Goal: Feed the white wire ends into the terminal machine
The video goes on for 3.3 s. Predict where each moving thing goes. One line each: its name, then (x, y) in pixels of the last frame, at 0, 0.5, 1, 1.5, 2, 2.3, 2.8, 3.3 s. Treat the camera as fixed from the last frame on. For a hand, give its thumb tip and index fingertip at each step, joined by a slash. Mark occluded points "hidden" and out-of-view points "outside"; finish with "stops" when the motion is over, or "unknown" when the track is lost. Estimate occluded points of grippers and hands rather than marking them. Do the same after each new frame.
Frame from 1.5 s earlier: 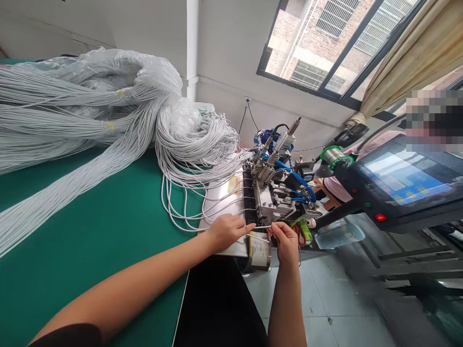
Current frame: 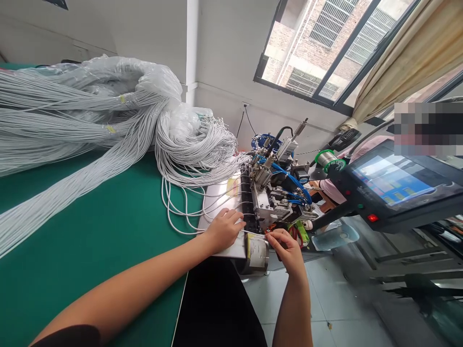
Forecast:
white wire: (255, 233) (258, 228) (256, 231) (254, 227) (254, 226) (253, 225) (253, 226) (246, 211)
left hand: (237, 227)/(244, 224) (245, 230)/(247, 226) (241, 230)/(245, 229) (239, 229)/(247, 227) (236, 228)/(245, 225) (236, 228)/(246, 225) (237, 228)/(245, 225) (237, 225)/(241, 214)
right hand: (269, 238)/(266, 237) (274, 228)/(272, 229) (271, 224)/(269, 230) (264, 224)/(265, 233) (263, 225)/(266, 234) (263, 225)/(265, 233) (265, 227)/(266, 236) (269, 234)/(267, 240)

